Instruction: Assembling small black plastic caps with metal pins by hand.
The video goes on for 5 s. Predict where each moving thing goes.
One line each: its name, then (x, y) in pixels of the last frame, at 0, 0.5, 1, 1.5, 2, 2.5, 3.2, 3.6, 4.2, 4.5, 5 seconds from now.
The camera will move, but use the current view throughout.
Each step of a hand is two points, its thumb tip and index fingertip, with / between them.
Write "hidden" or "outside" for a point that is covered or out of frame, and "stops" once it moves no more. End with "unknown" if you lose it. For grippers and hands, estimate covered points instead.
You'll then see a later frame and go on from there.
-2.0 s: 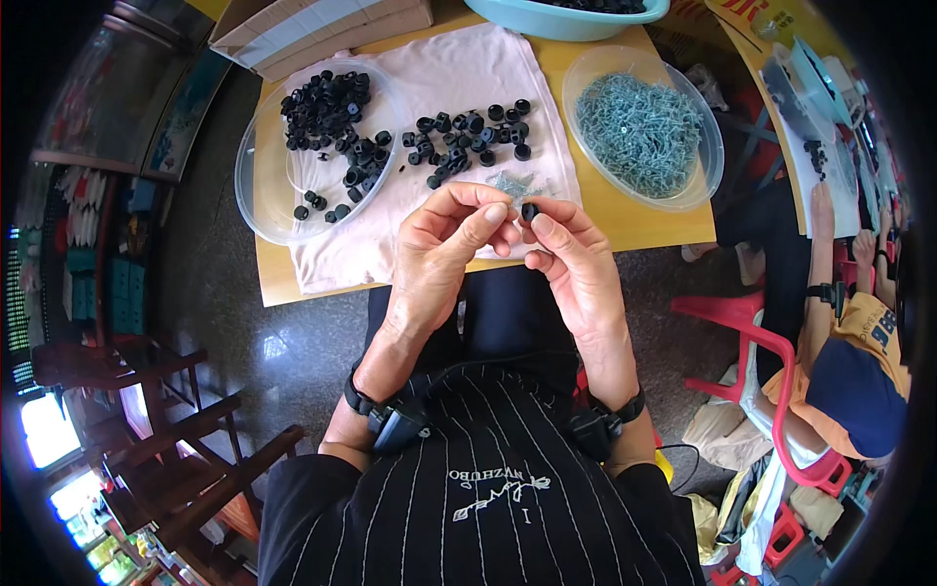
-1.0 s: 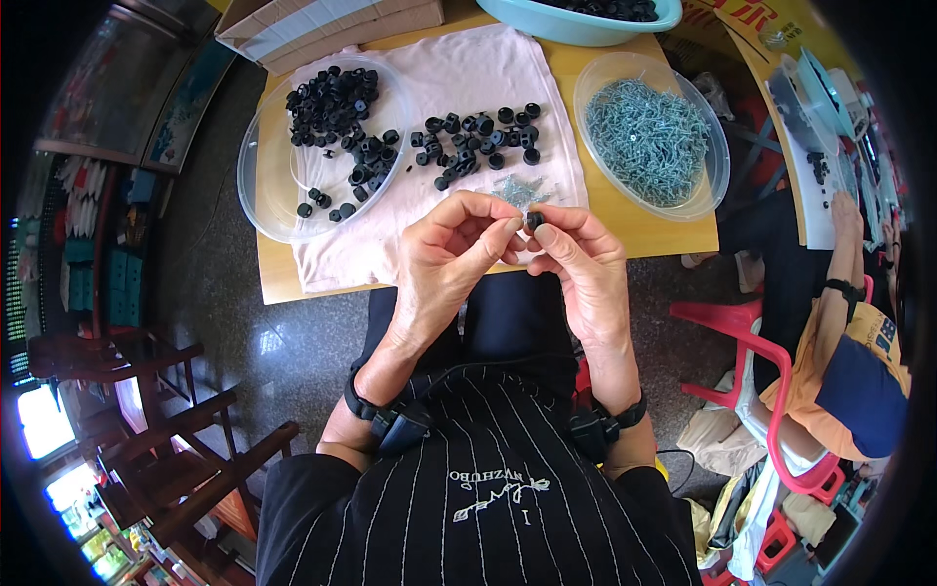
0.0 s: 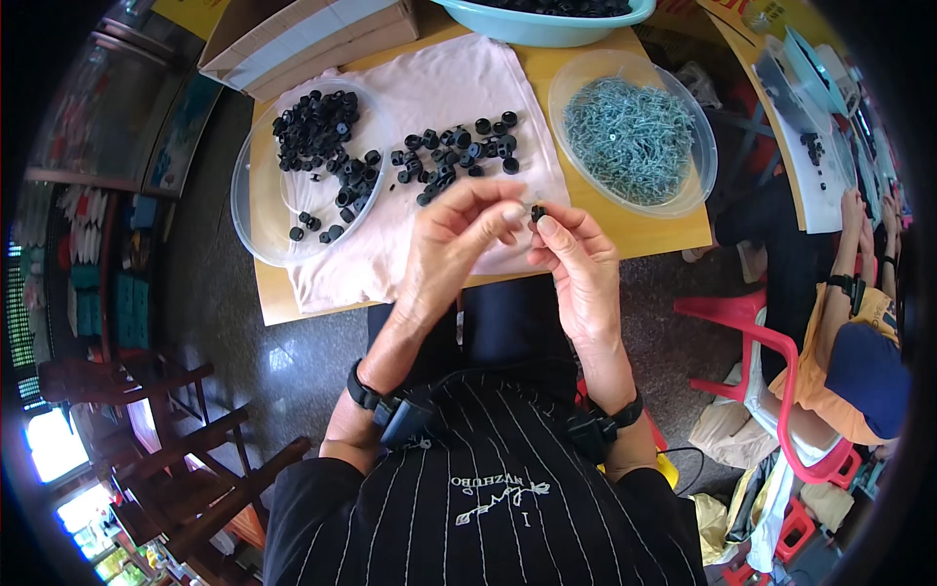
small black plastic cap: (537, 214) (535, 220) (521, 221) (530, 222) (523, 245) (509, 254) (512, 255) (517, 253) (515, 245) (514, 249) (509, 157)
black plastic cap shell: hidden hidden (500, 214) (494, 233) (489, 248) (492, 251) (503, 254) (507, 258) (508, 250) (509, 250) (506, 159)
thin metal spring pin: (531, 208) (530, 213) (512, 220) (523, 223) (507, 247) (499, 250) (507, 238) hidden hidden hidden hidden
left hand: (513, 207)/(518, 192) (495, 168)/(494, 143) (501, 232)/(495, 207) (486, 256)/(487, 220) (473, 263)/(480, 229) (472, 266)/(483, 233) (489, 270)/(494, 237) (495, 277)/(497, 245) (501, 273)/(497, 248) (501, 273)/(497, 252) (476, 208)/(478, 184)
right hand: (548, 225)/(539, 210) (544, 231)/(538, 212) (523, 239)/(524, 211) (550, 232)/(532, 204) (531, 258)/(525, 224) (515, 272)/(516, 242) (529, 271)/(522, 242) (533, 264)/(525, 241) (521, 270)/(519, 233) (525, 263)/(521, 234) (518, 173)/(524, 148)

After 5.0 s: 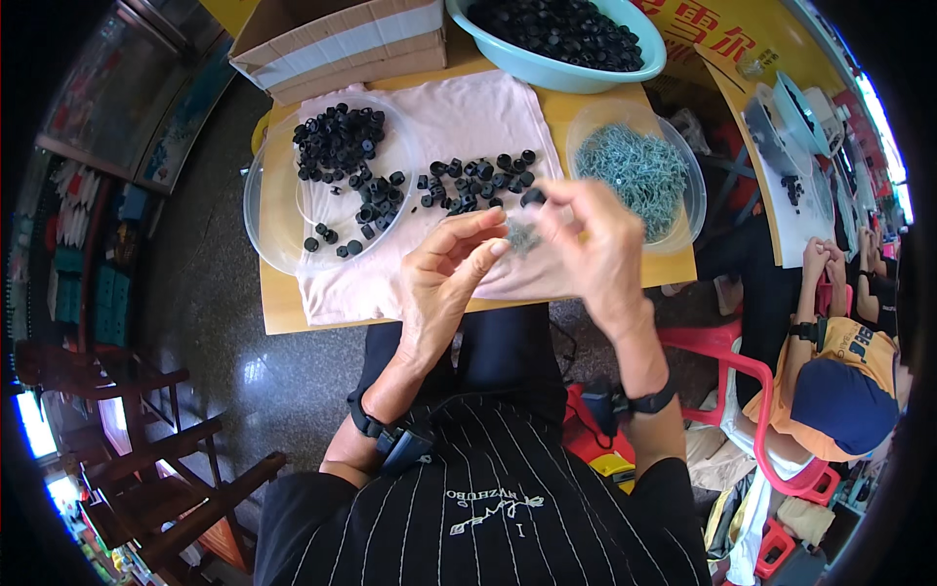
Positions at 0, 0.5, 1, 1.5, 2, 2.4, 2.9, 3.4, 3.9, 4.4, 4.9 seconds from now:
small black plastic cap: hidden hidden hidden hidden hidden hidden hidden hidden hidden (528, 179) (553, 277)
left hand: (499, 241)/(501, 218) (465, 268)/(471, 255) (452, 254)/(458, 245) (455, 238)/(459, 231) (452, 249)/(455, 243) (472, 255)/(474, 246) (473, 253)/(477, 241) (481, 270)/(486, 253) (475, 256)/(479, 245) (482, 254)/(486, 242) (544, 246)/(552, 236)
right hand: (540, 211)/(547, 189) (580, 27)/(589, 21) (699, 115)/(713, 98) (812, 207)/(821, 208) (692, 117)/(701, 89) (549, 183)/(549, 168) (536, 194)/(536, 175) (531, 186)/(518, 176) (515, 183)/(510, 178) (532, 189)/(536, 175) (558, 285)/(563, 274)

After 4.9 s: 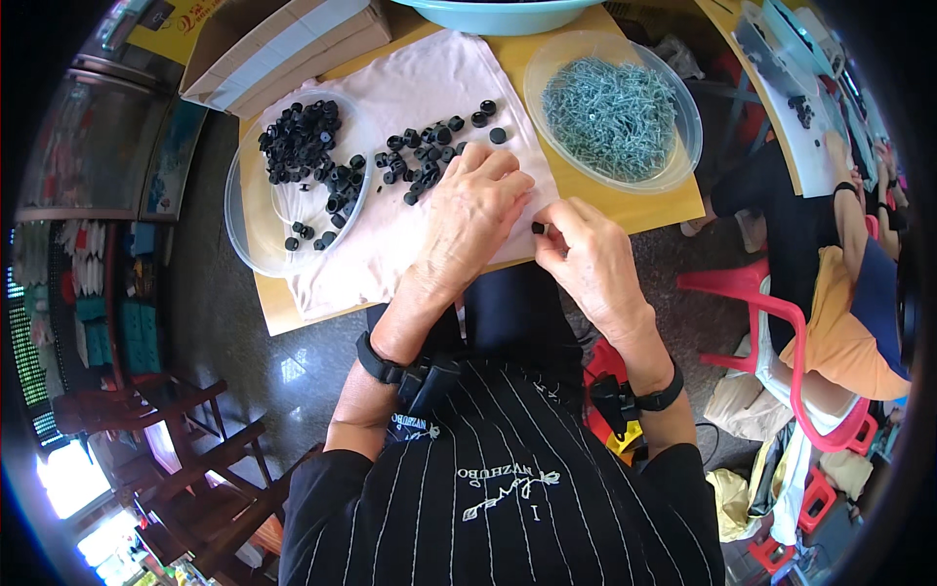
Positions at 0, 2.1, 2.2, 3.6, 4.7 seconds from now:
small black plastic cap: (539, 229) (542, 197) (542, 198) (499, 228) (489, 235)
black plastic cap shell: hidden (479, 162) (480, 162) (464, 232) (478, 239)
thin metal spring pin: hidden (529, 194) (529, 194) (482, 231) (481, 221)
left hand: (523, 197)/(528, 185) (491, 173)/(490, 150) (491, 173)/(490, 149) (441, 242)/(461, 212) (468, 256)/(468, 221)
right hand: (546, 237)/(548, 224) (551, 207)/(545, 190) (550, 208)/(545, 191) (505, 247)/(506, 212) (506, 252)/(495, 223)

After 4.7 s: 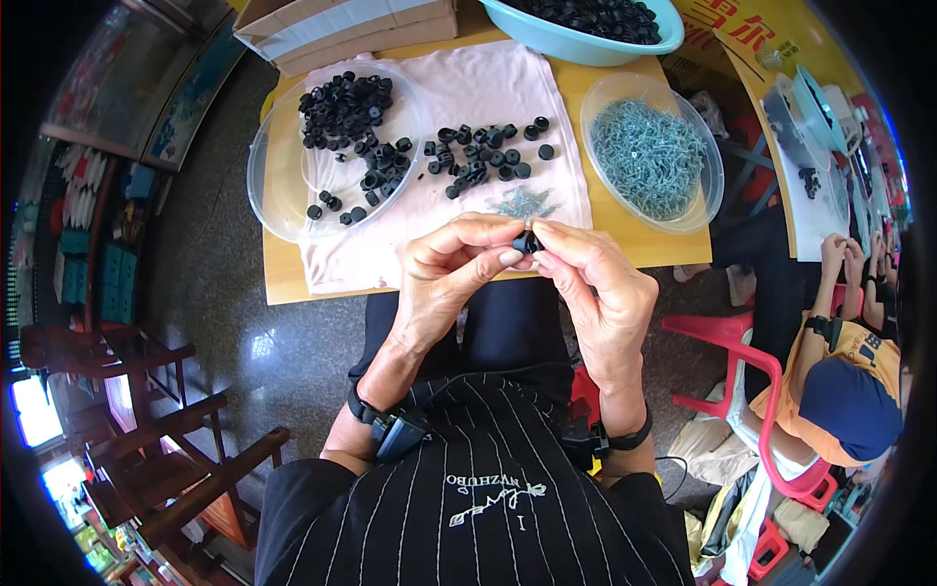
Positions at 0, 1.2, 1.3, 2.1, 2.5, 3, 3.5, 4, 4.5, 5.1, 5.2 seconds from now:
small black plastic cap: (534, 242) (536, 235) (535, 237) (600, 32) hidden hidden hidden hidden hidden hidden hidden
black plastic cap shell: (523, 243) (530, 237) (529, 240) (596, 33) hidden hidden hidden hidden hidden hidden hidden
small black plastic cap: (523, 170) (523, 170) (523, 170) (523, 170) (523, 170) (521, 168) (526, 167) (567, 222) (557, 188) (515, 197) (520, 213)
left hand: (508, 258)/(514, 225) (521, 258)/(522, 239) (521, 257)/(518, 239) (460, 222)/(463, 207) (466, 231)/(471, 217) (473, 218)/(475, 205) (474, 215)/(477, 206) (497, 196)/(501, 179) (508, 161)/(504, 149) (492, 202)/(506, 198) (499, 209)/(517, 208)
right hand: (546, 260)/(545, 231) (539, 252)/(540, 216) (539, 250)/(541, 220) (594, 44)/(608, 29) outside (531, 180)/(534, 161) (529, 178)/(532, 162) (571, 236)/(576, 220) (554, 203)/(559, 186) (522, 221)/(525, 187) (521, 232)/(524, 202)

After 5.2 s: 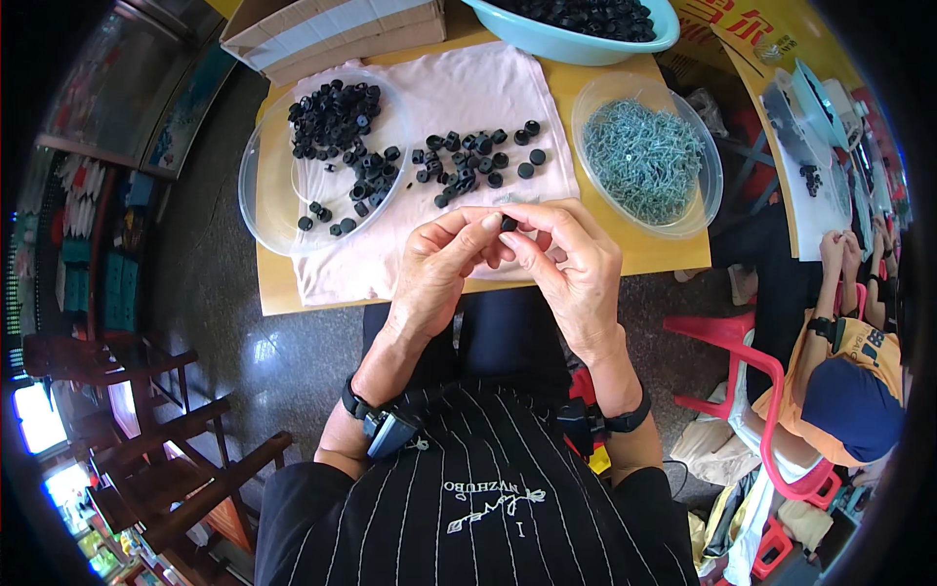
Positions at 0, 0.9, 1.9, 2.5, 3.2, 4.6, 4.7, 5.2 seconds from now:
small black plastic cap: (508, 223) (523, 263) (538, 253) (534, 244) (522, 240) (524, 261) (525, 260) (574, 230)
thin metal spring pin: hidden hidden hidden hidden (505, 245) (517, 258) (517, 254) (560, 230)
left hand: (488, 217)/(507, 216) (512, 262)/(511, 263) (470, 225)/(471, 217) (470, 226)/(468, 218) (497, 257)/(489, 244) (506, 271)/(503, 263) (506, 268)/(501, 259) (521, 189)/(521, 166)
right hand: (511, 241)/(513, 211) (526, 275)/(534, 255) (542, 268)/(544, 250) (537, 258)/(540, 238) (541, 243)/(524, 226) (538, 259)/(525, 245) (538, 263)/(526, 244) (580, 239)/(573, 221)

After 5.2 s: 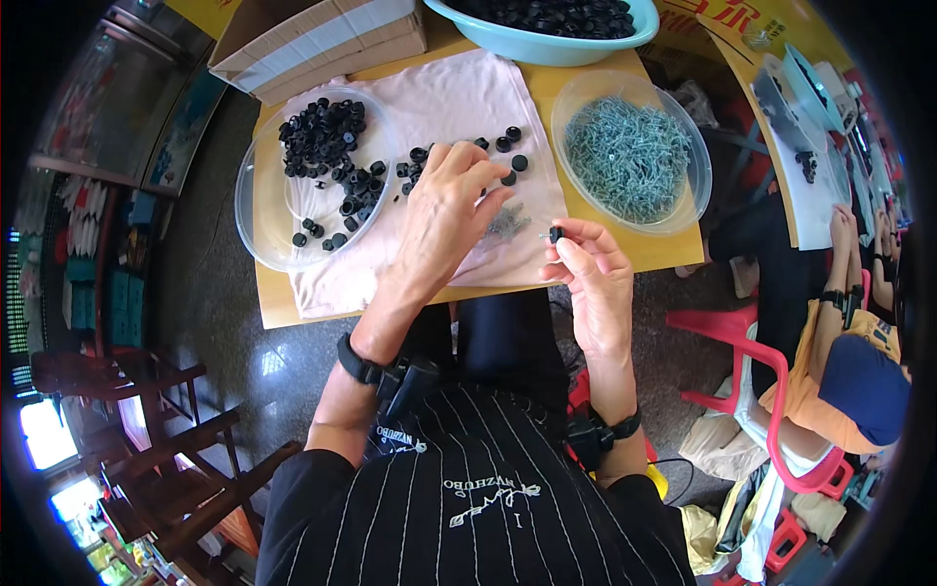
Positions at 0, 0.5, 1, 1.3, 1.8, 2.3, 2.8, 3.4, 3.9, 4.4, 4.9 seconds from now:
small black plastic cap: (555, 234) (559, 237) (520, 255) (517, 259) (493, 271) (497, 267) (497, 267) (499, 259) (503, 258) (504, 252) (498, 261)
black plastic cap shell: (508, 177) (515, 199) (479, 257) (478, 272) (471, 273) (482, 273) (485, 275) (489, 268) stops
thin metal spring pin: (543, 234) (545, 236) (504, 258) (504, 262) (485, 269) (491, 252) hidden hidden hidden hidden hidden
left hand: (504, 195)/(503, 172) (511, 218)/(510, 191) (472, 275)/(474, 237) (471, 283)/(473, 249) (454, 283)/(467, 244) (476, 288)/(478, 248) (478, 291)/(484, 259) (480, 280)/(485, 258) (487, 281)/(490, 259) (486, 272)/(488, 250) (477, 272)/(486, 255)
right hand: (564, 243)/(556, 224) (566, 252)/(562, 225) (538, 266)/(522, 242) (535, 270)/(514, 246) (503, 289)/(502, 256) (508, 284)/(501, 255) (512, 278)/(502, 252) (504, 281)/(503, 247) (511, 275)/(511, 248) (504, 270)/(509, 239) (503, 274)/(502, 251)

